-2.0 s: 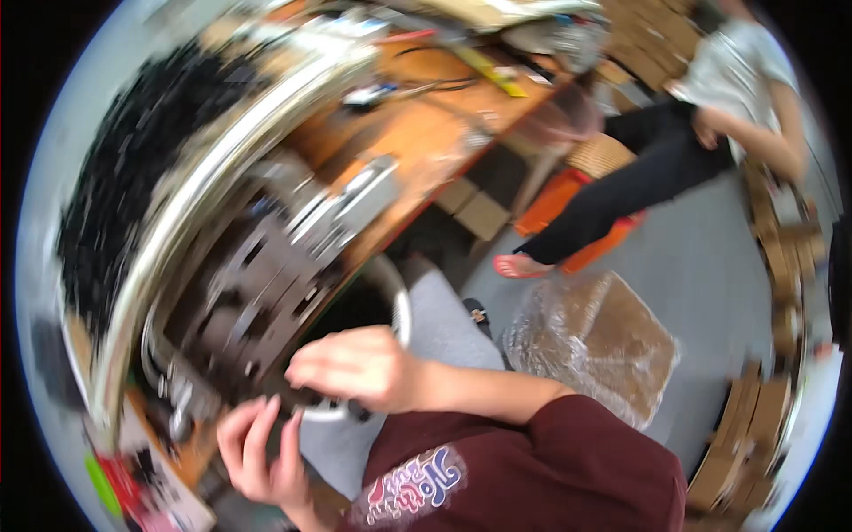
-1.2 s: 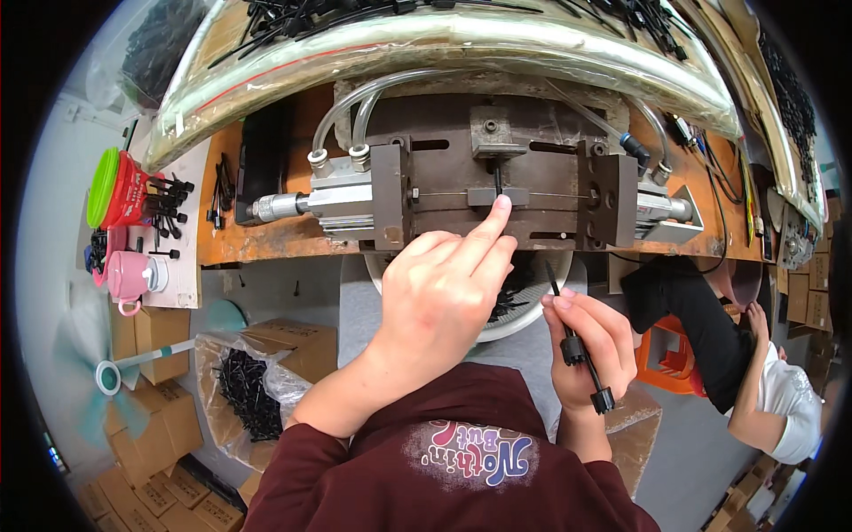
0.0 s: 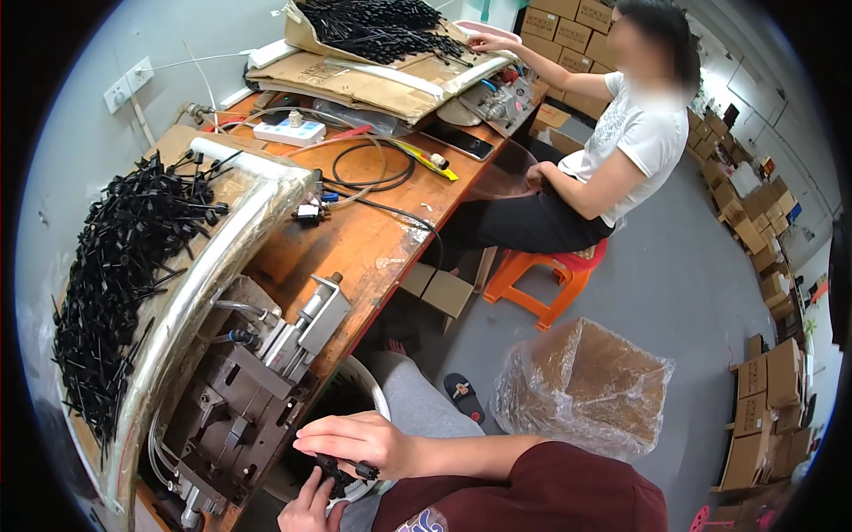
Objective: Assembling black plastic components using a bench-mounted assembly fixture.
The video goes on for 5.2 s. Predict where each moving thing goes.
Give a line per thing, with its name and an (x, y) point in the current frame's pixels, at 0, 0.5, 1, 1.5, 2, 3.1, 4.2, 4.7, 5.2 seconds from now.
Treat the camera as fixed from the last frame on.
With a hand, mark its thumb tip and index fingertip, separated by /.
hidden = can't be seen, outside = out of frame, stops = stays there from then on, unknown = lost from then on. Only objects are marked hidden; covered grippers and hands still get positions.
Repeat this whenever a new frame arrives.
black plastic wand with cap: (328, 465) (323, 473) (324, 480) (337, 493) (245, 445) (241, 425) (238, 421) hidden hidden
black plastic wand with cap: (357, 467) (355, 475) (351, 487) (374, 495) (353, 445) (304, 463) (285, 453) (256, 424) (243, 413)
left hand: (335, 500)/(327, 484) (331, 489)/(311, 478) (329, 489)/(306, 480) (344, 502)/(320, 492) (292, 485)/(273, 473) (282, 466)/(270, 454) (281, 466)/(266, 454) (350, 499)/(338, 487) (360, 488)/(342, 476)
right hand: (328, 459)/(303, 441) (329, 468)/(309, 450) (329, 473)/(309, 457) (333, 478)/(307, 469) (324, 451)/(311, 445) (309, 496)/(280, 440) (298, 488)/(276, 468) (287, 449)/(269, 441) (289, 449)/(270, 445)

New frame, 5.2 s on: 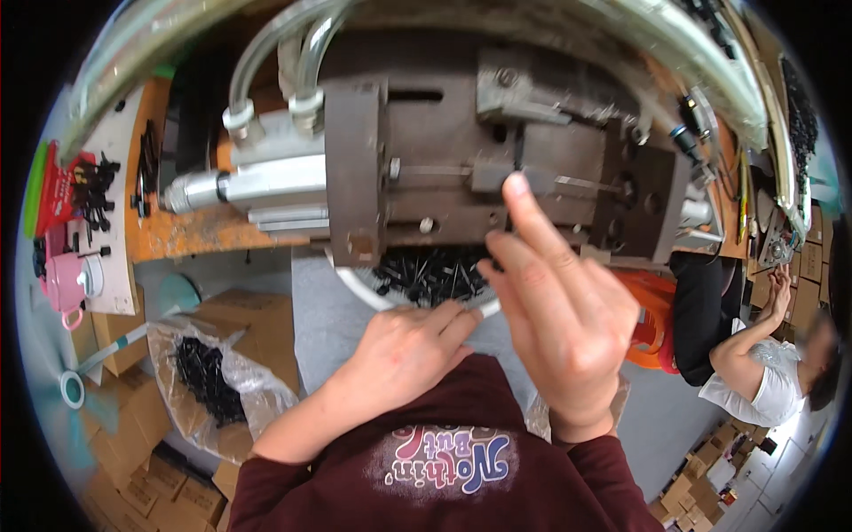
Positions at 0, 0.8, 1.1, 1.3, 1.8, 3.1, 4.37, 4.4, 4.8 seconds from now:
black plastic wand with cap: hidden hidden hidden hidden hidden hidden (585, 223) (582, 216) (543, 228)
left hand: (465, 349)/(468, 323) (438, 343)/(435, 329) (444, 316)/(447, 300) (440, 313)/(443, 298) (448, 318)/(451, 308) (442, 347)/(455, 320) (492, 336)/(496, 271) (500, 335)/(521, 289) (514, 334)/(554, 299)
right hand: (508, 266)/(514, 246) (490, 327)/(514, 287) unknown

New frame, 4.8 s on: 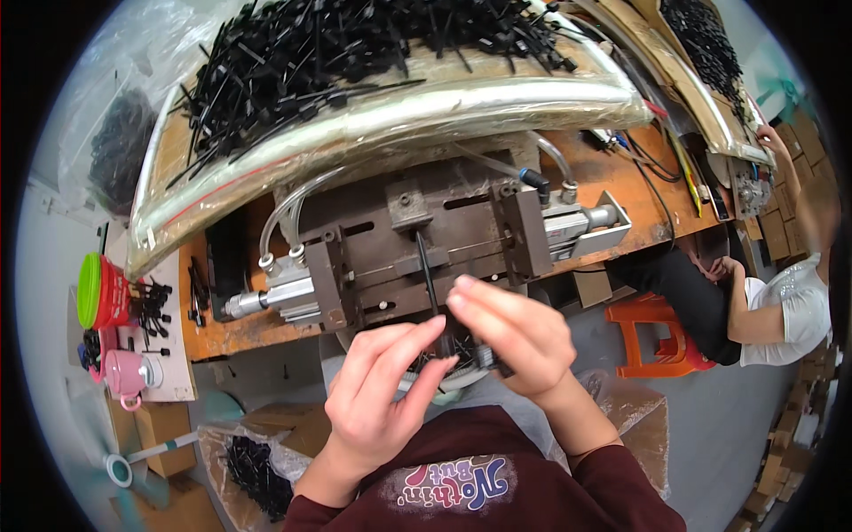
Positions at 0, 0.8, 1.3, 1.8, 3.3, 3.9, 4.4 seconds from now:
black plastic wand with cap: (430, 286) (423, 255) (412, 255) hidden hidden hidden hidden
black plastic wand with cap: hidden hidden (624, 314) (679, 319) (494, 349) (422, 261) (426, 252)
black plastic wand with cap: (482, 348) (593, 340) (645, 332) (688, 332) (514, 389) (538, 355) (530, 340)
left hand: (444, 357)/(439, 322) (433, 326)/(432, 306) (421, 323)/(419, 304) (452, 404)/(453, 385) (488, 402)/(462, 350) (434, 335)/(434, 310) (435, 329)/(430, 311)
right hand: (477, 333)/(468, 296) (538, 321)/(570, 308) (601, 314)/(625, 300) (674, 318)/(676, 308) (503, 355)/(494, 323) (497, 355)/(531, 291) (498, 384)/(546, 312)

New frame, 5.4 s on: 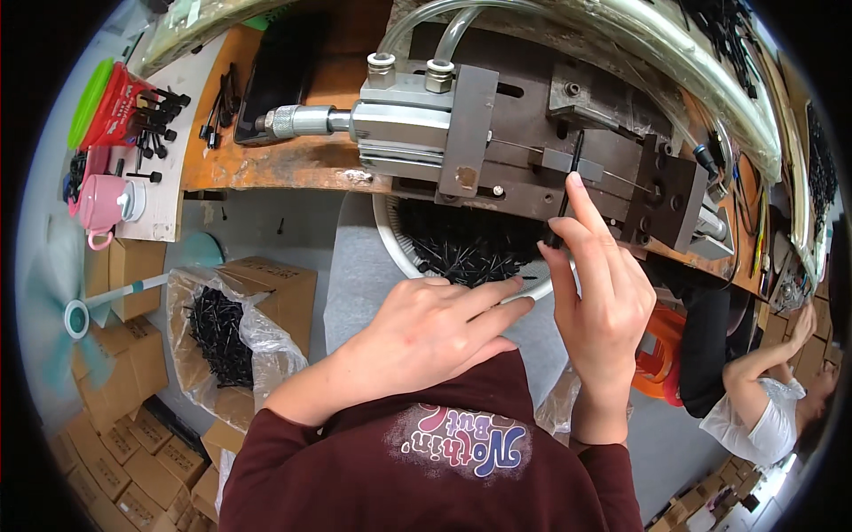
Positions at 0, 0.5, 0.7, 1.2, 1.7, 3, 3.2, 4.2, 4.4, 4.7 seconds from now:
black plastic wand with cap: (570, 184) (566, 160) (569, 156) hidden hidden hidden hidden hidden hidden hidden
bunch of black plastic wands: hidden hidden hidden hidden hidden (671, 8) (658, 3) (644, 290) (616, 287) (653, 285)
black plastic wand with cap: hidden hidden hidden hidden hidden hidden hidden hidden (600, 278) (596, 203)
left hand: (505, 345)/(519, 308) (513, 344)/(518, 317) (507, 350)/(518, 323) (478, 332)/(483, 321) (477, 338)/(485, 329) (503, 351)/(510, 342) (500, 355)/(508, 344) (589, 304)/(617, 238) (572, 309)/(610, 267) (556, 288)/(594, 253)
right hand: (560, 246)/(568, 231) (557, 250)/(564, 231) (562, 251)/(566, 227) (647, 64)/(668, 47) outside (679, 23)/(672, 0) (674, 25)/(672, 7) (624, 250)/(651, 203) (600, 268)/(623, 232) (621, 241)/(655, 230)

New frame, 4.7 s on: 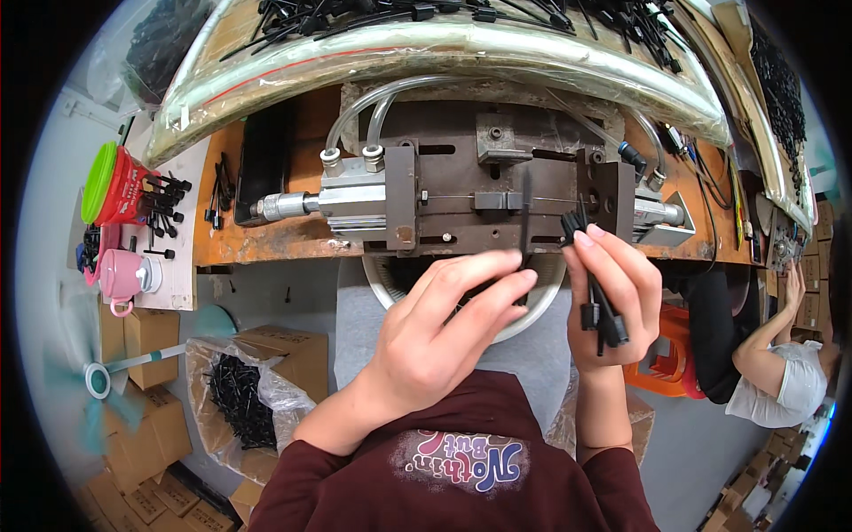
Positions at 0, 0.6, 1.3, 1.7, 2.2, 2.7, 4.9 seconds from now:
bunch of black plastic wands: (595, 286) (621, 272) (601, 281) (566, 256) (537, 235) (546, 253) (555, 281)
black plastic wand with cap: (524, 229) (505, 195) hidden hidden hidden hidden hidden
thin black plastic stem: hidden hidden hidden (626, 304) (585, 313) (537, 331) hidden
left hand: (509, 309)/(526, 271) (500, 276)/(504, 250) (549, 314)/(567, 255) (520, 274)/(538, 240) (484, 252)/(511, 233) (493, 259)/(520, 250) (508, 298)/(523, 261)
right hand: (561, 255)/(580, 237) (613, 270)/(609, 253) (573, 287)/(566, 272) (572, 293)/(579, 252) (565, 311)/(538, 277) (526, 334)/(512, 347) (619, 339)/(602, 246)

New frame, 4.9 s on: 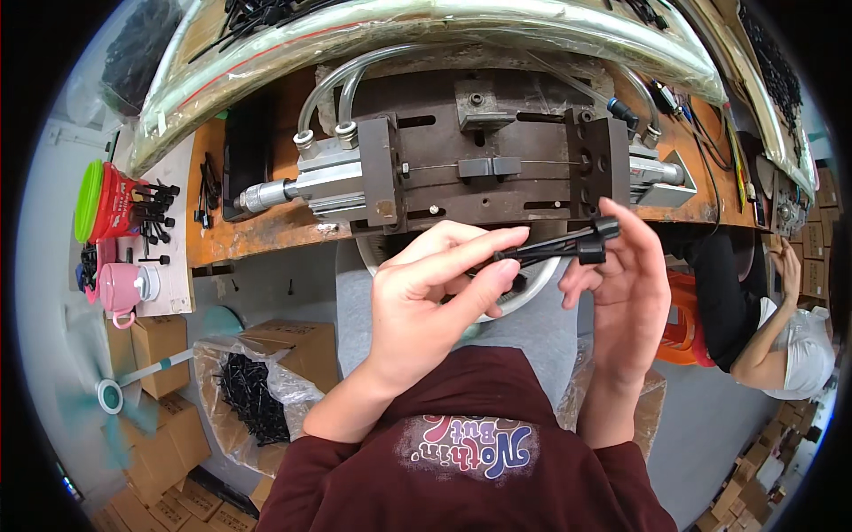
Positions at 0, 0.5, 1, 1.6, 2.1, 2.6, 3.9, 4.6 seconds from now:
bunch of black plastic wands: (549, 247) (550, 259) (533, 257) (490, 288) (473, 287) (468, 298) (468, 296) (426, 286)
black plastic wand with cap: hidden hidden hidden (522, 292) (519, 286) (508, 293) (521, 263) (509, 215)
left hand: (500, 268)/(514, 228) (514, 285)/(511, 222) (502, 246)/(528, 241) (494, 270)/(499, 275) (486, 290)/(481, 290) (478, 300)/(471, 300) (483, 290)/(493, 283) (444, 286)/(441, 276)
right hand: (621, 306)/(597, 208) (595, 273)/(596, 234) (553, 274)/(576, 240) (547, 348)/(546, 308) (541, 368)/(552, 318) (539, 367)/(543, 318) (528, 345)/(546, 300) (512, 273)/(518, 246)

